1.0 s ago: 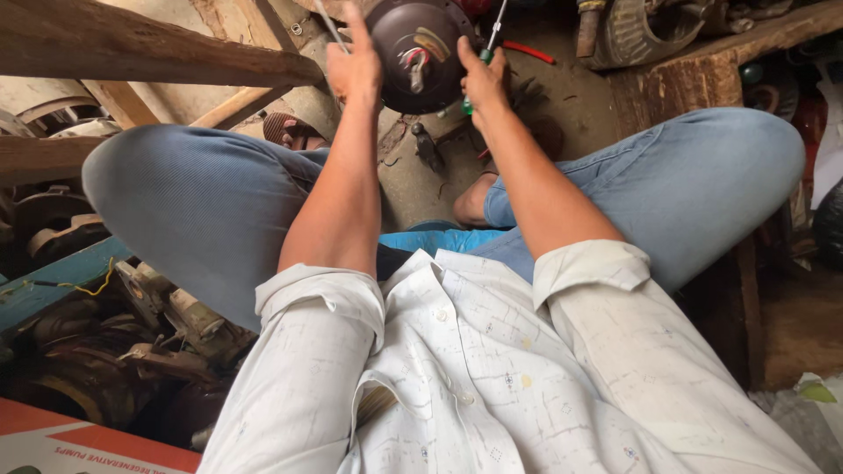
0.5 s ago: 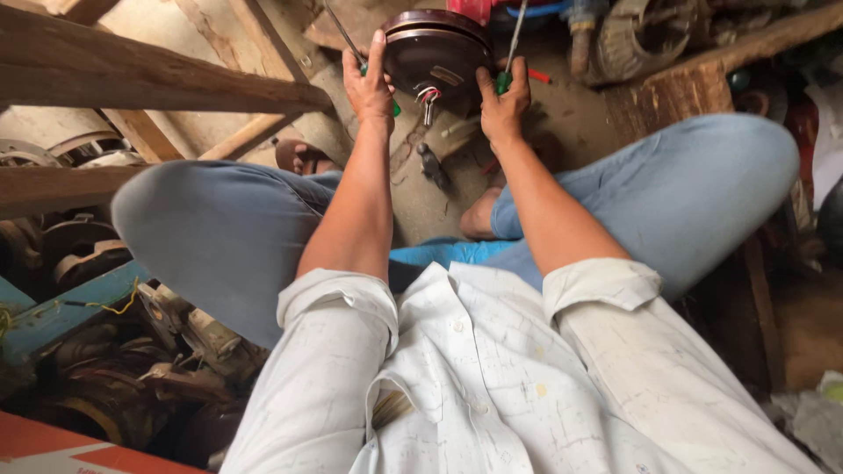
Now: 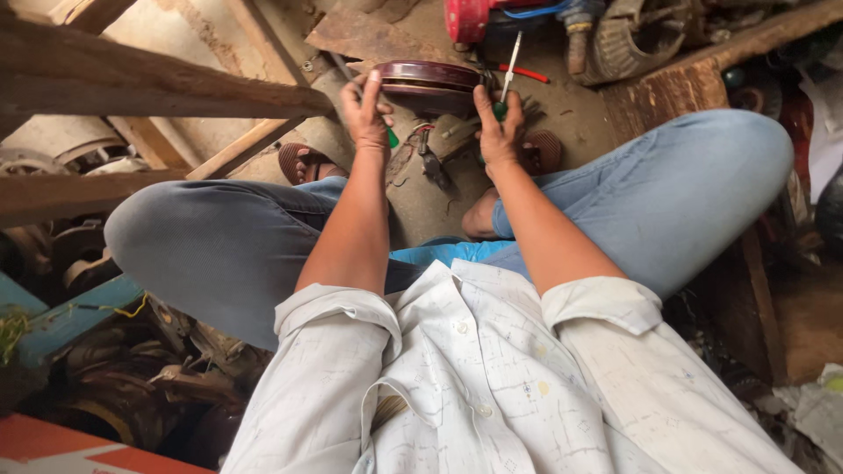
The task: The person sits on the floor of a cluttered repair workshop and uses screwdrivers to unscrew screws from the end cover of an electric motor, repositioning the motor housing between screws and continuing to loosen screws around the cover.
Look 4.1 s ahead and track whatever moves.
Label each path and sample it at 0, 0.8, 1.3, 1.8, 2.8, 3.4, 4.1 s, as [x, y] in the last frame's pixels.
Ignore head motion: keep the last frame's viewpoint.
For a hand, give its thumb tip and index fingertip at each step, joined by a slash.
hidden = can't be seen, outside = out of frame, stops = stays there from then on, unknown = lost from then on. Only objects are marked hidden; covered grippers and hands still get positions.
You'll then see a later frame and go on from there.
round dark maroon motor housing: [427, 90] [453, 41] [431, 86] [432, 81] [432, 90] stops
green-handled screwdriver with darker shaft: [365, 100] [392, 28] [368, 80] [414, 73] stops
green-handled screwdriver with shiny shaft: [503, 95] [520, 77] [496, 91] [453, 68] [470, 58] [472, 64] [473, 78]
left hand: [371, 53]/[364, 58] outside/[396, 15] [406, 52]/[370, 80] [453, 72]/[425, 68] [431, 70]/[427, 50] [434, 72]/[427, 54] [435, 70]/[424, 61]
right hand: [478, 71]/[486, 85] [498, 42]/[525, 53] [460, 82]/[482, 73] [428, 73]/[424, 28] [434, 46]/[451, 37] [434, 47]/[441, 46] [436, 49]/[437, 48]

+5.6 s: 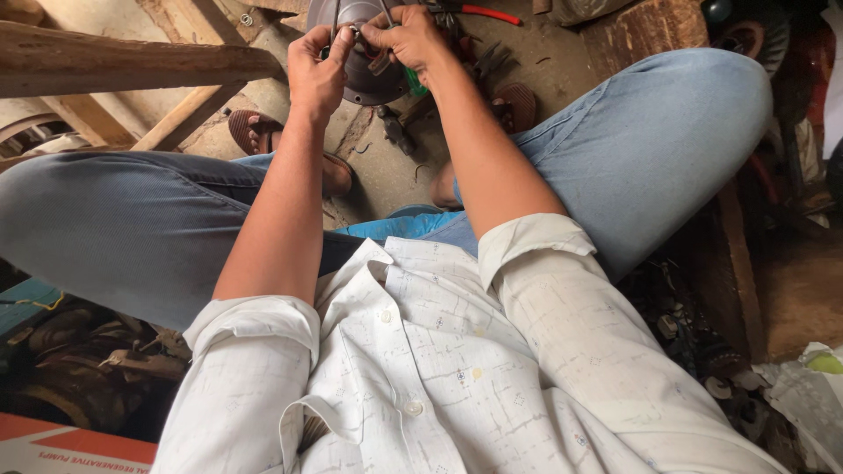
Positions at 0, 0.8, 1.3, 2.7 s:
round dark maroon motor housing: [366, 50] [372, 52] [371, 22] [369, 23]
green-handled screwdriver with darker shaft: [331, 37] [335, 38] hidden [353, 3]
green-handled screwdriver with shiny shaft: [398, 39] [411, 41] [405, 34] [416, 22]
left hand: [356, 12]/[362, 24] [363, 11]/[355, 21] [364, 4]/[352, 25] outside/[368, 3]
right hand: [345, 21]/[355, 25] [358, 21]/[361, 17] [368, 17]/[371, 30] [373, 4]/outside

